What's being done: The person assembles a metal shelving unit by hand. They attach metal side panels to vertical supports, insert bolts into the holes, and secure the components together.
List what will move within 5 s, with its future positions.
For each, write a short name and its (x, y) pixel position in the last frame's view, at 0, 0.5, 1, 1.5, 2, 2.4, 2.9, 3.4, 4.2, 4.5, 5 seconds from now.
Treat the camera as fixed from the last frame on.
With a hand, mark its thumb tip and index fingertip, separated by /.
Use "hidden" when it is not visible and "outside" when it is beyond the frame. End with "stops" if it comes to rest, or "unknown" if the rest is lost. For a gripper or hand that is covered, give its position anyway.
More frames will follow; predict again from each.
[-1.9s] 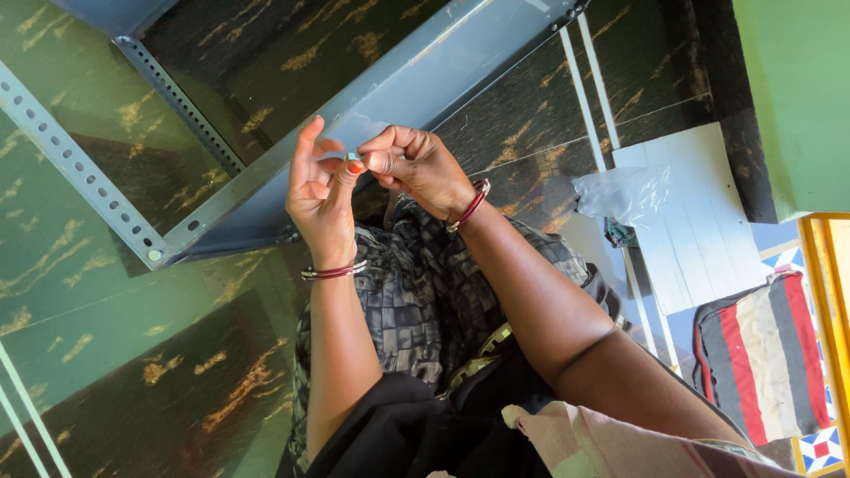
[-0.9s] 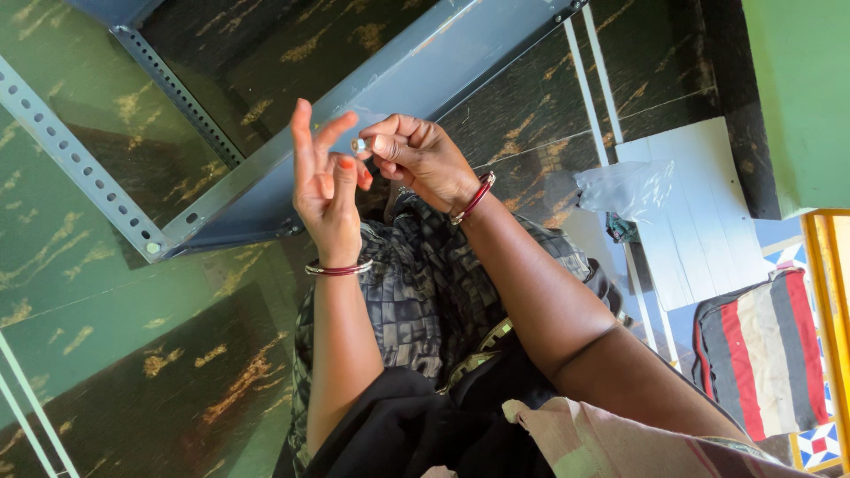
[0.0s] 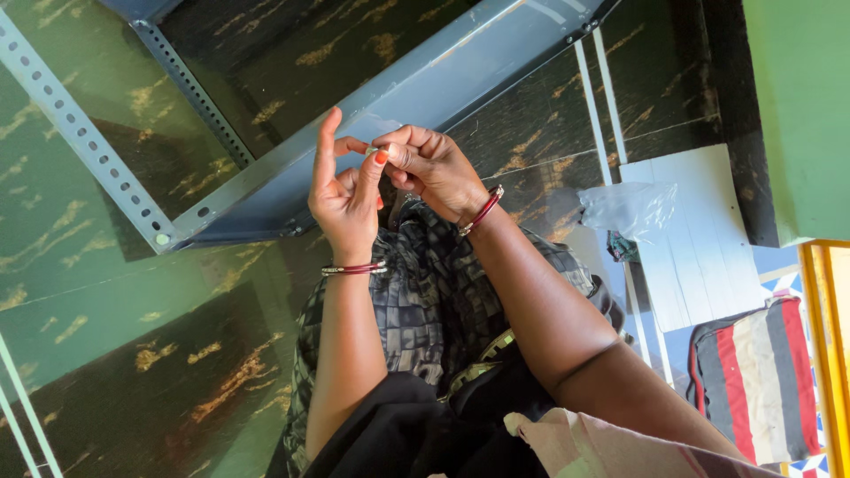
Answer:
blue-grey metal shelving unit: (292, 157) (292, 157) (292, 157) (292, 157) (292, 157) (292, 157) (292, 157) (292, 157) (368, 142) (355, 87) (300, 84)
small silver bolt: (373, 150) (379, 149) (394, 147) (402, 145) (401, 130) hidden hidden hidden hidden hidden hidden
left hand: (378, 151)/(331, 110) (384, 150)/(325, 106) (388, 154)/(340, 105) (408, 161)/(351, 111) (385, 148)/(351, 103) (337, 150)/(321, 126) (323, 149)/(311, 127) (319, 153)/(299, 131) (174, 186)/(189, 181) (190, 203)/(200, 203) (234, 205)/(243, 208)
right hand: (392, 145)/(381, 147) (396, 142)/(384, 145) (411, 140)/(409, 150) (425, 135)/(420, 138) (423, 119)/(404, 115) (564, 72)/(552, 82) (650, 186)/(648, 185) (619, 202)/(623, 200) (370, 170)/(345, 131) (409, 140)/(397, 130) (473, 107)/(449, 97)

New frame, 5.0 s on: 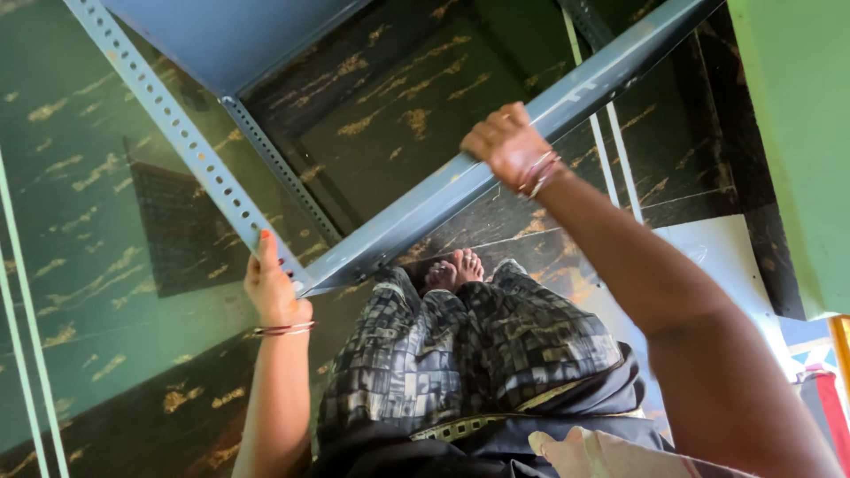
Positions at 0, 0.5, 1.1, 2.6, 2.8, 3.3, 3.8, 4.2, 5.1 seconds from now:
blue-grey metal shelving unit: (332, 133) (350, 138) (384, 155) (374, 168) (352, 162) (326, 143) (308, 133) (314, 139) (292, 99)
left hand: (267, 237)/(275, 239) (335, 247)/(340, 245) (455, 282)/(447, 276) (348, 186)/(329, 211) (364, 187)/(346, 215) (445, 226)/(432, 259) (443, 228)/(427, 218) (364, 301)/(360, 292) (265, 185)/(269, 179)
right hand: (490, 152)/(467, 143) (545, 130)/(534, 122) (630, 143)/(619, 139) (638, 139)/(664, 105) (662, 96)/(677, 68) (692, 82)/(702, 44) (670, 92)/(700, 54) (446, 246)/(446, 214) (416, 245)/(419, 210)

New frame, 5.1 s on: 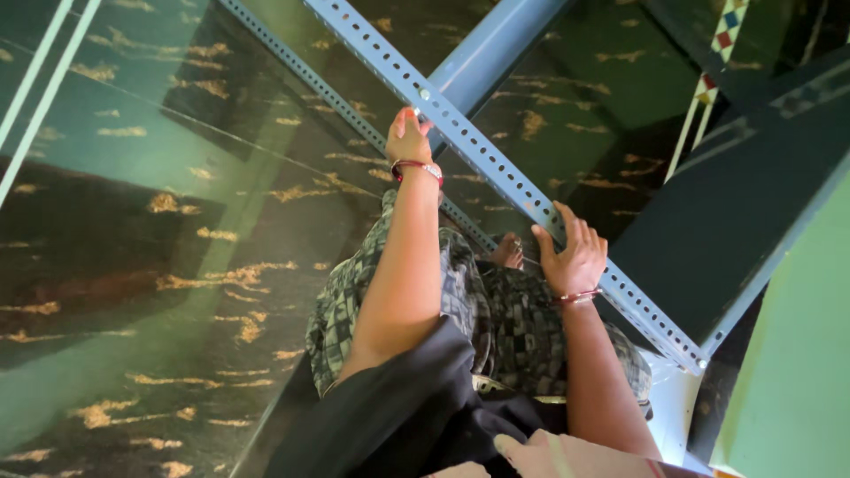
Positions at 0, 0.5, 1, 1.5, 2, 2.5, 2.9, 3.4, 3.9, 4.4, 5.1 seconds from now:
blue-grey metal shelving unit: (485, 66) (481, 89) (482, 97) (481, 99) (487, 117) (504, 104) (535, 54) (536, 37) (511, 62) (505, 55) (474, 58)
small silver bolt: (416, 113) hidden hidden hidden (390, 107) hidden hidden hidden hidden hidden (438, 93)
left hand: (411, 114)/(412, 112) (396, 104)/(394, 101) (385, 103)/(395, 113) (389, 108)/(395, 116) (386, 104)/(387, 105) (380, 114)/(377, 111) (399, 115)/(401, 110) (421, 104)/(416, 101) (408, 109)/(406, 106) (425, 125)/(422, 100) (418, 124)/(434, 84)
right hand: (535, 229)/(558, 203) (526, 222)/(552, 203) (525, 227)/(551, 205) (525, 226)/(552, 204) (529, 228)/(555, 205) (531, 231)/(550, 208) (543, 247)/(566, 215) (563, 232)/(567, 216) (555, 212)/(567, 195) (522, 154)/(523, 147) (444, 112)/(434, 105)

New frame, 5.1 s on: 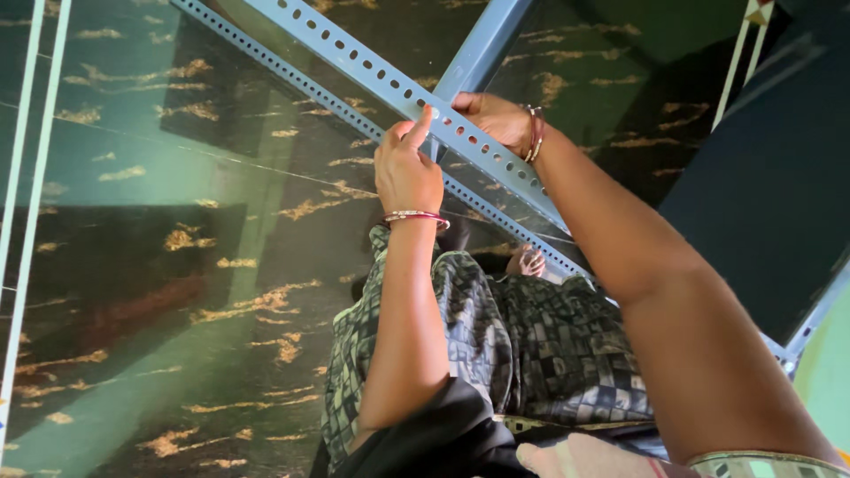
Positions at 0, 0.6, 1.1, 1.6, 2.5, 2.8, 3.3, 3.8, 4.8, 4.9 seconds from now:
blue-grey metal shelving unit: (471, 66) (474, 70) (472, 72) (506, 28) outside outside (506, 20) (496, 39) (480, 53) (479, 57)
small silver bolt: (434, 113) (437, 118) (434, 121) (434, 131) (435, 143) (430, 143) (424, 128) (425, 127) hidden hidden
left hand: (416, 151)/(428, 104) (421, 152)/(430, 109) (419, 142)/(424, 110) (428, 136)/(426, 126) (432, 148)/(425, 136) (430, 148)/(422, 138) (418, 131)/(417, 124) (420, 130)/(421, 119) stops
right hand: (444, 129)/(431, 120) (449, 142)/(432, 128) (449, 142)/(432, 126) (445, 136)/(434, 140) (441, 138)/(427, 148) (442, 138)/(428, 144) (437, 123)/(425, 135) (439, 116)/(422, 134) (455, 96)/(425, 134) (455, 96)/(426, 132)

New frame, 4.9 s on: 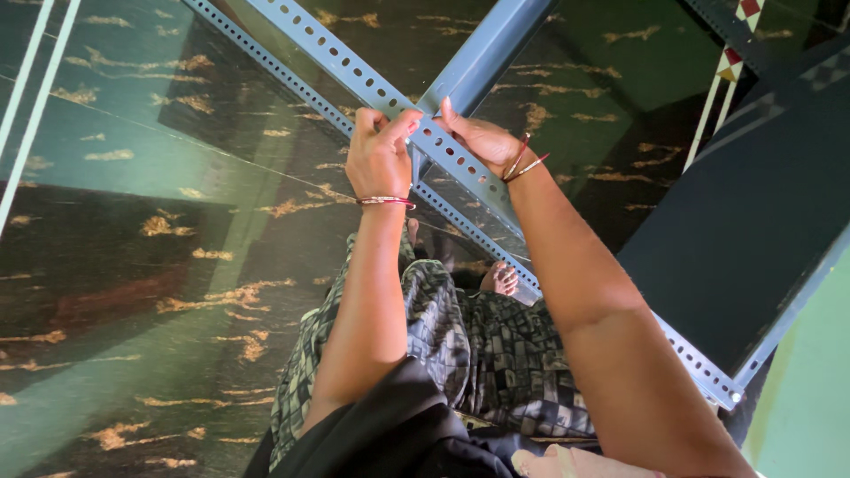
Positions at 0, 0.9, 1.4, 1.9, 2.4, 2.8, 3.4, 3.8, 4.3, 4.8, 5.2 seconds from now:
blue-grey metal shelving unit: (471, 66) (472, 81) (470, 83) stops
left hand: (406, 132)/(417, 116) (406, 135)/(420, 116) (417, 130)/(423, 111) (405, 135)/(421, 112) (427, 120)/(414, 116) (425, 119)/(415, 113) (431, 120)/(410, 118) (417, 123)/(418, 111) (411, 123)/(420, 109) (424, 116)/(415, 116) (414, 123)/(422, 106)

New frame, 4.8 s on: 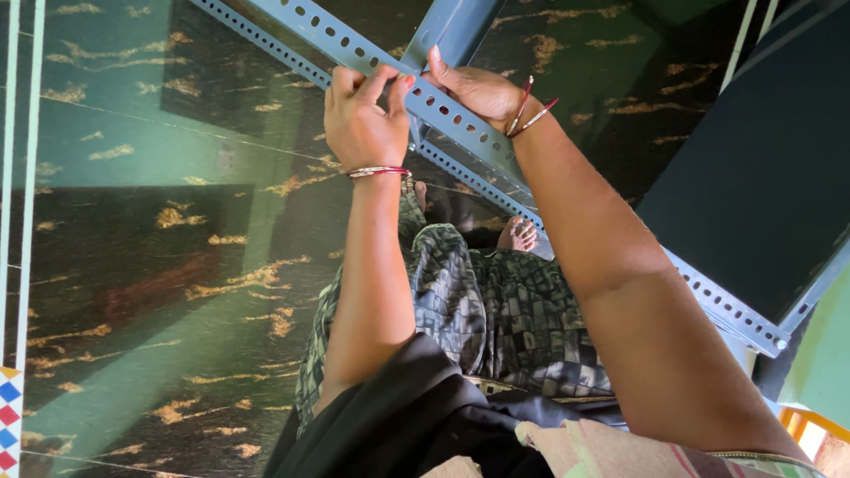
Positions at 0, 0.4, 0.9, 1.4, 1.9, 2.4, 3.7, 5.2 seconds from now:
left hand: (407, 78)/(396, 79) (398, 88)/(402, 67) (406, 88)/(400, 66) (414, 79)/(393, 78) (389, 86)/(399, 68) (389, 84)/(398, 66) (403, 93)/(399, 70) (402, 89)/(397, 73)

